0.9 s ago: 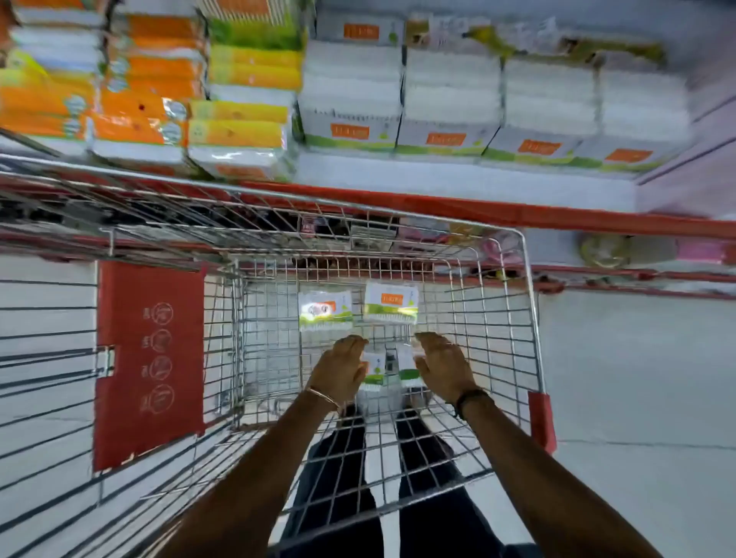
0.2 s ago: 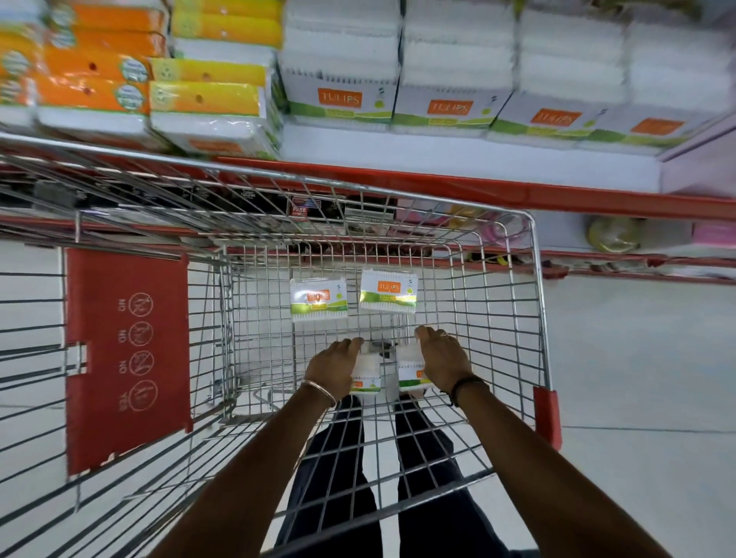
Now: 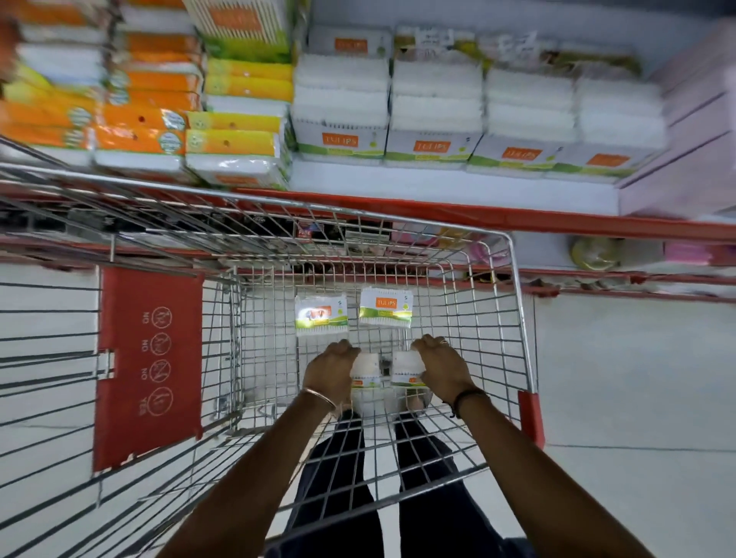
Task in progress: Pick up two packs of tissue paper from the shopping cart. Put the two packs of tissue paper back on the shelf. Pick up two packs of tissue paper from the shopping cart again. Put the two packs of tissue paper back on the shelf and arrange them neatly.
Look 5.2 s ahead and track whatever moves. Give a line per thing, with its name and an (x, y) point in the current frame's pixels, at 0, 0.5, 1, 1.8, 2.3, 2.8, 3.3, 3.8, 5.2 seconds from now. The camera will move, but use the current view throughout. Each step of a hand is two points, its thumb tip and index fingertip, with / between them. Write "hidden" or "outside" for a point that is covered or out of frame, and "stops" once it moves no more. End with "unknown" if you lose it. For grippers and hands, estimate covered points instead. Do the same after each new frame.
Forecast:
white Tulips tissue pack: (362, 370) (357, 303) (353, 159) (355, 159) (337, 160) stops
white Tulips tissue pack: (408, 368) (430, 306) (438, 164) (419, 166) (432, 168) stops
white Tulips tissue pack: (321, 313) (321, 313) (321, 313) (321, 313) (321, 313) (329, 311) (331, 322) (351, 309) (574, 170)
white Tulips tissue pack: (385, 306) (385, 306) (385, 306) (385, 306) (385, 306) (377, 303) (377, 318) (404, 313) (619, 174)
left hand: (345, 375)/(358, 350) (340, 315)/(348, 274) (326, 185)/(336, 118) (326, 185)/(345, 152) (328, 280)/(335, 267) (327, 327)/(318, 283) (317, 325)/(317, 301) (328, 315)/(342, 284) (535, 175)/(578, 124)
right hand: (427, 373)/(413, 346) (446, 323)/(436, 278) (464, 183)/(456, 121) (443, 180)/(431, 129) (385, 282)/(386, 258) (372, 315)/(385, 277) (390, 320)/(384, 293) (416, 319)/(408, 282) (664, 184)/(638, 134)

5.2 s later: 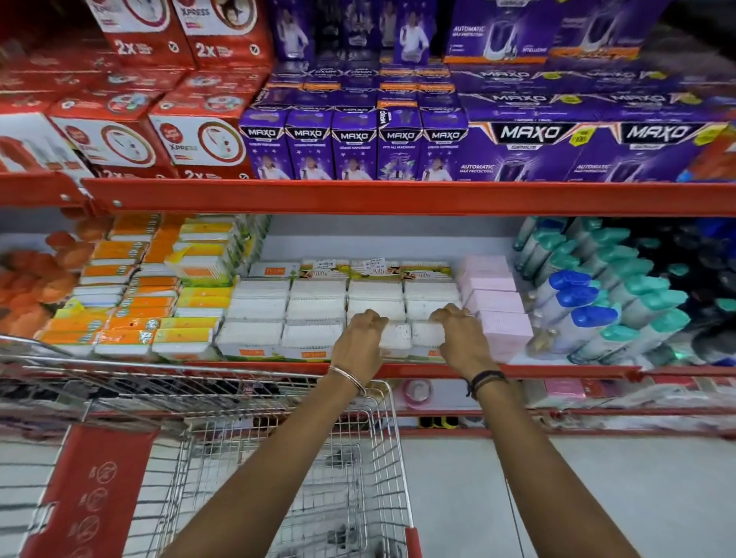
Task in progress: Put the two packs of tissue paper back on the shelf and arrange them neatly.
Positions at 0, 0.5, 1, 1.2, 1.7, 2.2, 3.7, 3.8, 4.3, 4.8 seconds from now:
white Tulips tissue pack: (389, 339) (386, 339) (376, 339) (377, 336) (376, 336) (364, 331) stops
left hand: (365, 344)/(386, 314) (367, 351)/(380, 328) (369, 337)/(359, 355) (371, 330)/(357, 354) (355, 331)/(354, 352) (242, 333)/(240, 362) (271, 303)/(269, 279) (270, 303)/(270, 278) (272, 300)/(272, 277) (341, 312)/(335, 285)
right hand: (453, 344)/(432, 315) (440, 349)/(431, 322) (438, 337)/(438, 347) (436, 333)/(440, 341) (424, 336)/(427, 348) (307, 341)/(314, 349) (298, 302)/(313, 280) (298, 302)/(313, 280) (323, 294)/(338, 272) (372, 310)/(384, 291)

